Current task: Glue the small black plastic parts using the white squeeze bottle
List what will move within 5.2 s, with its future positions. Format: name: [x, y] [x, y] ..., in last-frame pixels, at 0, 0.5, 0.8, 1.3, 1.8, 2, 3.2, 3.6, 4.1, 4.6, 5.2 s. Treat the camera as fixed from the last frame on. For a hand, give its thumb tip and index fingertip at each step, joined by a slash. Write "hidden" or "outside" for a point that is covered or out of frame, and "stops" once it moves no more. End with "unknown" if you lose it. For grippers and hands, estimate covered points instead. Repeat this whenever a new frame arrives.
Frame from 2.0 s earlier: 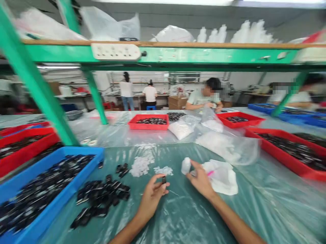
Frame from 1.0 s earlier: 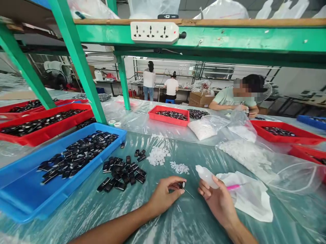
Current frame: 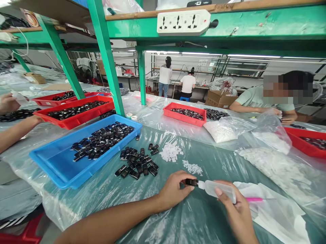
white squeeze bottle: [218, 190] [218, 191] [218, 192] [217, 193] [217, 193] [217, 191] [218, 196] [217, 197] [220, 195] [218, 198] [221, 197]
left hand: [195, 188]/[199, 181] [195, 189]/[199, 181] [196, 190]/[198, 184] [196, 192]/[198, 185] [196, 191]/[201, 184] [196, 191]/[200, 185] [197, 193]/[198, 187] stops
right hand: [216, 188]/[215, 184] [217, 189]/[216, 185] [217, 189]/[216, 187] [216, 193]/[217, 188] [218, 191]/[216, 188] [217, 190]/[215, 187] [216, 196]/[217, 191] [215, 197]/[216, 192] [221, 194]/[220, 190] [215, 199]/[217, 192] [221, 195]/[221, 191]

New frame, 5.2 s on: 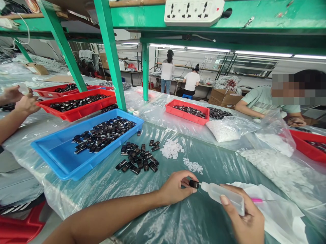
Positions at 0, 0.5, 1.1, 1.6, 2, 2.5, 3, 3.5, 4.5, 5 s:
white squeeze bottle: [224, 197] [228, 184] [217, 177] stops
small black plastic part: [194, 184] [195, 185] [198, 187] [197, 186] [198, 191] [199, 192] [198, 192] [197, 189] [197, 190] [197, 195]
pink-handled pick tool: [256, 200] [256, 200] [256, 200] [253, 201] [268, 181] [245, 205] [236, 204] [232, 214] [259, 185] [246, 201]
left hand: [199, 191]/[200, 184] [200, 193]/[201, 186] [202, 195]/[204, 188] [201, 193]/[205, 189] [202, 195]/[208, 193] [203, 196]/[209, 194] [202, 196]/[208, 194] [201, 194]/[206, 191] [199, 193]/[206, 191] [201, 203]/[207, 197]
right hand: [222, 194]/[222, 190] [232, 187]/[224, 176] [215, 182]/[221, 174] [257, 200]/[249, 195] [260, 184]/[261, 180] [236, 203]/[239, 201] [227, 205]/[229, 201] [222, 213]/[223, 208] [252, 189]/[251, 181] [231, 191]/[229, 179]

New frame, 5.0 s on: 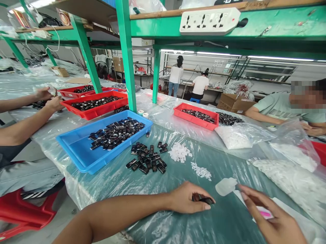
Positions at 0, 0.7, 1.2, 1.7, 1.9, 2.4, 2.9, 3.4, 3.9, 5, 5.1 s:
small black plastic part: [206, 200] [209, 220] [209, 217] [208, 206] [207, 198] [203, 191] [202, 189] [201, 186] [205, 190] [195, 177] [196, 177]
small white plastic piece: hidden hidden [193, 173] [206, 182] [212, 186] [209, 188] [209, 188] hidden hidden hidden hidden
left hand: [211, 209]/[217, 203] [210, 231]/[221, 228] [210, 226]/[222, 224] [211, 214]/[220, 211] [212, 206]/[218, 202] [210, 196]/[209, 202] [210, 193]/[206, 202] [207, 189]/[203, 200] [207, 185]/[212, 197] [198, 171]/[204, 176] [199, 171]/[204, 177]
right hand: [244, 200]/[241, 188] [183, 162]/[180, 160] [196, 173]/[190, 167] [208, 193]/[203, 185] [216, 193]/[212, 186] [213, 196]/[209, 187] [213, 197]/[210, 189] [211, 194]/[207, 184] [213, 193]/[209, 182] [210, 187]/[207, 178] [210, 187]/[207, 179]

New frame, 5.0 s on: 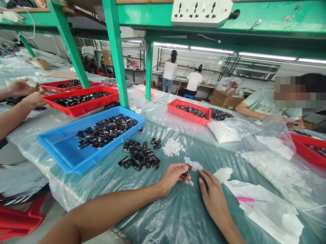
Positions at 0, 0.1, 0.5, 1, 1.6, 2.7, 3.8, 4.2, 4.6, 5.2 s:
small black plastic part: [187, 171] [188, 172] [189, 173] [196, 181] [196, 184] [197, 177] hidden hidden hidden hidden
left hand: [190, 165]/[195, 170] [190, 166]/[196, 171] [189, 164]/[197, 174] [201, 185]/[206, 183] [198, 187]/[207, 184] [198, 183]/[209, 172] [150, 137]/[148, 130] [152, 145]/[156, 141] [150, 146]/[156, 143] [149, 148]/[157, 145]
right hand: [201, 180]/[199, 171] [201, 180]/[199, 172] [205, 180]/[202, 176] [208, 181]/[203, 176] [206, 182]/[202, 179] [209, 179]/[205, 173] [204, 182]/[198, 180] [203, 183]/[196, 182] stops

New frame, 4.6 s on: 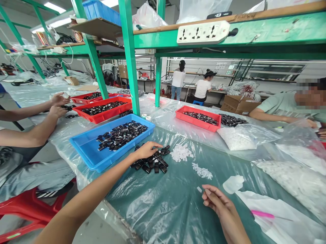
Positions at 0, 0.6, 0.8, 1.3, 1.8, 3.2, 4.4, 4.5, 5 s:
small black plastic part: hidden [160, 149] [162, 150] [179, 156] [190, 168] [198, 179] [196, 181] stops
left hand: [159, 150]/[165, 148] [158, 152]/[165, 150] [161, 154]/[167, 152] [184, 151]/[184, 149] [194, 163]/[192, 161] [202, 178]/[202, 181] [201, 185]/[203, 182] [202, 187]/[203, 184] [202, 188]/[202, 181]
right hand: [208, 189]/[203, 188] [208, 190]/[202, 188] [209, 189]/[203, 188] [210, 190]/[203, 189] [208, 188]/[202, 188] [207, 189]/[206, 185] [229, 186]/[236, 184] [228, 185]/[234, 185] [235, 184]/[229, 188]

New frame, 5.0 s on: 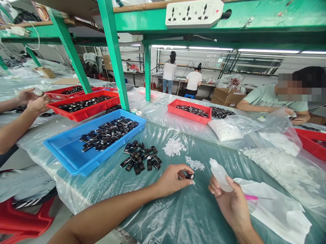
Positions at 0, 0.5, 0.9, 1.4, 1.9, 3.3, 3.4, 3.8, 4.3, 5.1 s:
white squeeze bottle: [221, 176] [213, 181] [213, 182] [212, 184] stops
left hand: [195, 183]/[195, 175] [193, 179]/[193, 173] [192, 180]/[192, 175] [191, 180]/[192, 176] [192, 182]/[189, 177] [191, 178]/[196, 175] [190, 179]/[195, 175] [191, 181]/[193, 176] [194, 182]/[193, 176] [194, 183]/[193, 177]
right hand: [227, 176]/[221, 180] [216, 177]/[211, 177] [213, 181]/[210, 178] [211, 182]/[211, 179] [210, 185]/[210, 181] [212, 183]/[211, 180] [213, 181]/[210, 179] [209, 185]/[209, 181] [213, 184]/[213, 181] [209, 185]/[211, 181]

